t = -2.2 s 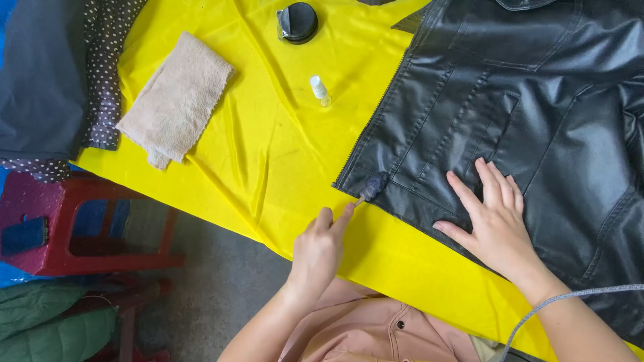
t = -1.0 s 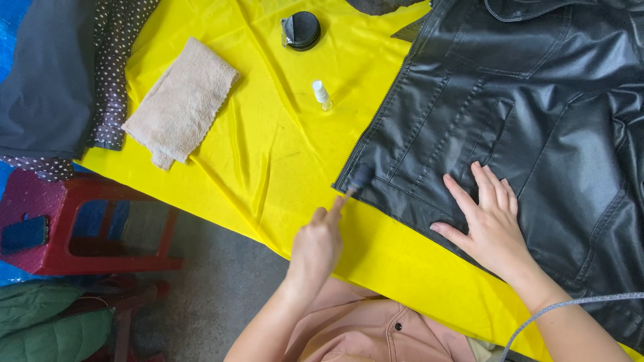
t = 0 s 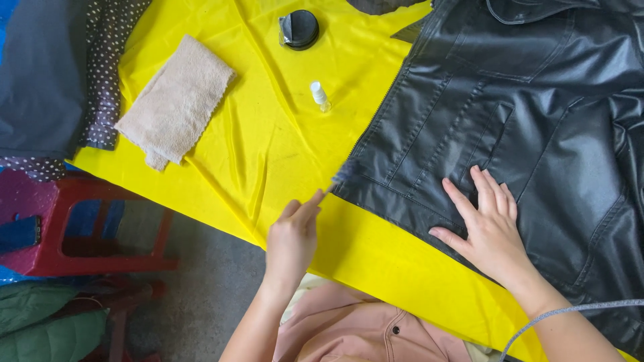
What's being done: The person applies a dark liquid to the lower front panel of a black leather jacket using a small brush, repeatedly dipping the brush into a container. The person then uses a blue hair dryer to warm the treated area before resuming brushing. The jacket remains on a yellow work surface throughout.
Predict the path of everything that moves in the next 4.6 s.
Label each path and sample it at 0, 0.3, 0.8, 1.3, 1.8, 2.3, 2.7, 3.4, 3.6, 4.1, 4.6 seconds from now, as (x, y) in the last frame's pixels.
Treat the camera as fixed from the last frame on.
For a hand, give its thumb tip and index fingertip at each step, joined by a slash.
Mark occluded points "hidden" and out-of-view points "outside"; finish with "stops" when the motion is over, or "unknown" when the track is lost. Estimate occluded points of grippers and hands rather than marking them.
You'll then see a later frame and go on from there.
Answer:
small dauber brush with dark cloth tip: (335, 183) (338, 200) (337, 201) (355, 209) (375, 205) (373, 205) (349, 197) (369, 220) (363, 211) (347, 210) (332, 188)
left hand: (315, 212)/(322, 194) (313, 229)/(323, 213) (312, 230)/(321, 214) (323, 241)/(336, 219) (337, 235)/(357, 212) (335, 235)/(357, 212) (318, 223)/(331, 211) (327, 254)/(348, 230) (343, 244)/(351, 226) (314, 243)/(324, 221) (307, 224)/(316, 203)

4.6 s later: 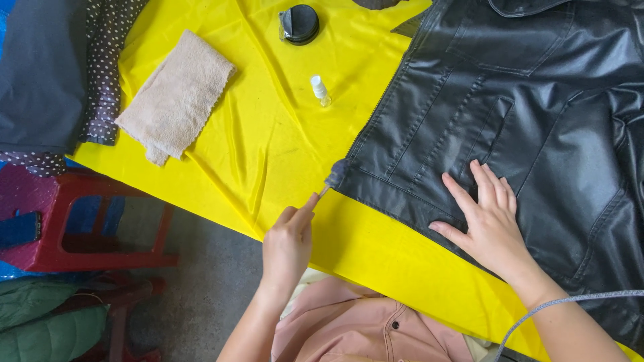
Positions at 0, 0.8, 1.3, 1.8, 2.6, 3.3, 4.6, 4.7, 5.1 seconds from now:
small dauber brush with dark cloth tip: (331, 182) (346, 186) (360, 190) (362, 189) (271, 70) (288, 23) (305, 117) (319, 159) (328, 185)
left hand: (307, 218)/(316, 197) (322, 218)/(332, 197) (334, 218)/(348, 200) (338, 216)/(348, 200) (247, 114)/(252, 89) (266, 58)/(273, 31) (282, 160)/(288, 135) (297, 201)/(304, 177) (304, 220)/(313, 197)
right hand: (435, 226)/(445, 177) (434, 227)/(444, 179) (433, 225)/(443, 177) (432, 226)/(444, 178) (433, 229)/(444, 180) (427, 230)/(443, 181) (439, 222)/(446, 178) (444, 216)/(447, 177) (430, 222)/(435, 178)

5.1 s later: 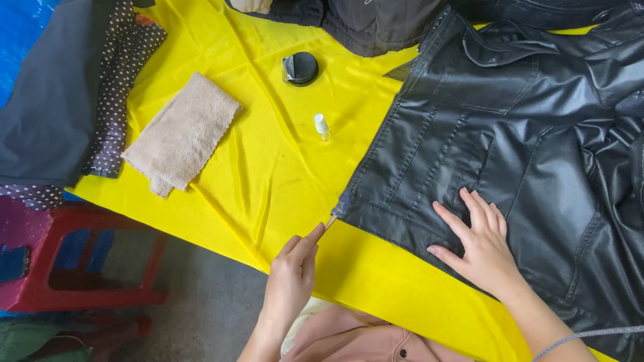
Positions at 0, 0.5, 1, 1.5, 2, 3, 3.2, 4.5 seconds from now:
small dauber brush with dark cloth tip: (336, 214) (315, 215) (369, 239) (377, 246) (379, 240) (388, 240) (377, 229) (381, 249)
left hand: (313, 248)/(322, 225) (291, 252)/(298, 229) (329, 275)/(349, 249) (339, 286)/(358, 259) (345, 274)/(357, 253) (369, 297)/(374, 254) (349, 258)/(364, 239) (339, 284)/(358, 260)
right hand: (432, 248)/(435, 206) (402, 237)/(411, 198) (435, 257)/(432, 216) stops

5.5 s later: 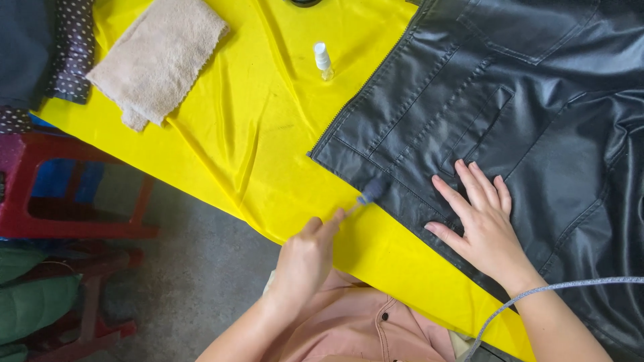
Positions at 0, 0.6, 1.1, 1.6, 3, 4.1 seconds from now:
small dauber brush with dark cloth tip: (362, 200) (362, 200) (355, 193) (379, 205) outside (345, 118)
left hand: (319, 236)/(339, 211) (312, 244)/(336, 209) (309, 236)/(327, 202) (340, 254)/(354, 212) (272, 9)/outside (319, 152)/(330, 129)

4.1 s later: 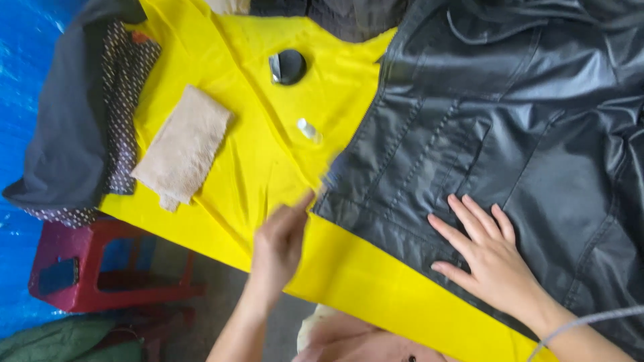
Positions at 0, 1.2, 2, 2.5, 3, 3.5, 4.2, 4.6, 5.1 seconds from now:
small dauber brush with dark cloth tip: (323, 184) (361, 246) (366, 251) (365, 251) (373, 259) (365, 248) (368, 251) (370, 240) (370, 257)
left hand: (305, 217)/(311, 196) (326, 294)/(342, 260) (360, 315)/(345, 263) (330, 300)/(343, 262) (342, 309)/(352, 273) (328, 297)/(342, 261) (325, 301)/(342, 266) (336, 288)/(350, 250) (372, 323)/(345, 269)

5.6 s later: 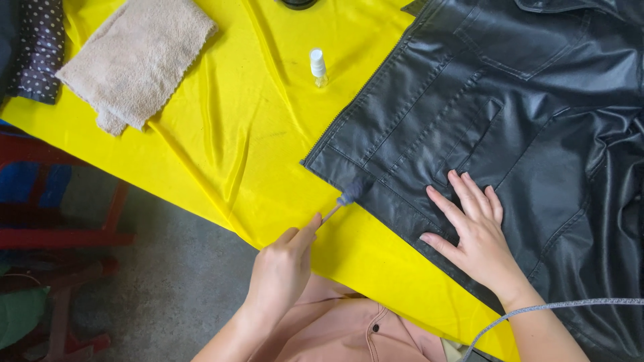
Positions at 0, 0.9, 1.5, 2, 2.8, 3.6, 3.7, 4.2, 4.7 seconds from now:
small dauber brush with dark cloth tip: (343, 201) outside outside outside (350, 209) (361, 200) (366, 201) (356, 187) (357, 211)
left hand: (304, 241)/(316, 217) (243, 26)/(250, 3) (263, 16)/(273, 0) (265, 17)/outside (307, 246)/(326, 221) (315, 239)/(337, 213) (320, 240)/(344, 213) (315, 229)/(334, 201) (317, 243)/(331, 221)
right hand: (425, 235)/(427, 191) (425, 237)/(431, 190) (427, 239)/(439, 192) (431, 237)/(441, 189) (431, 236)/(433, 191) stops

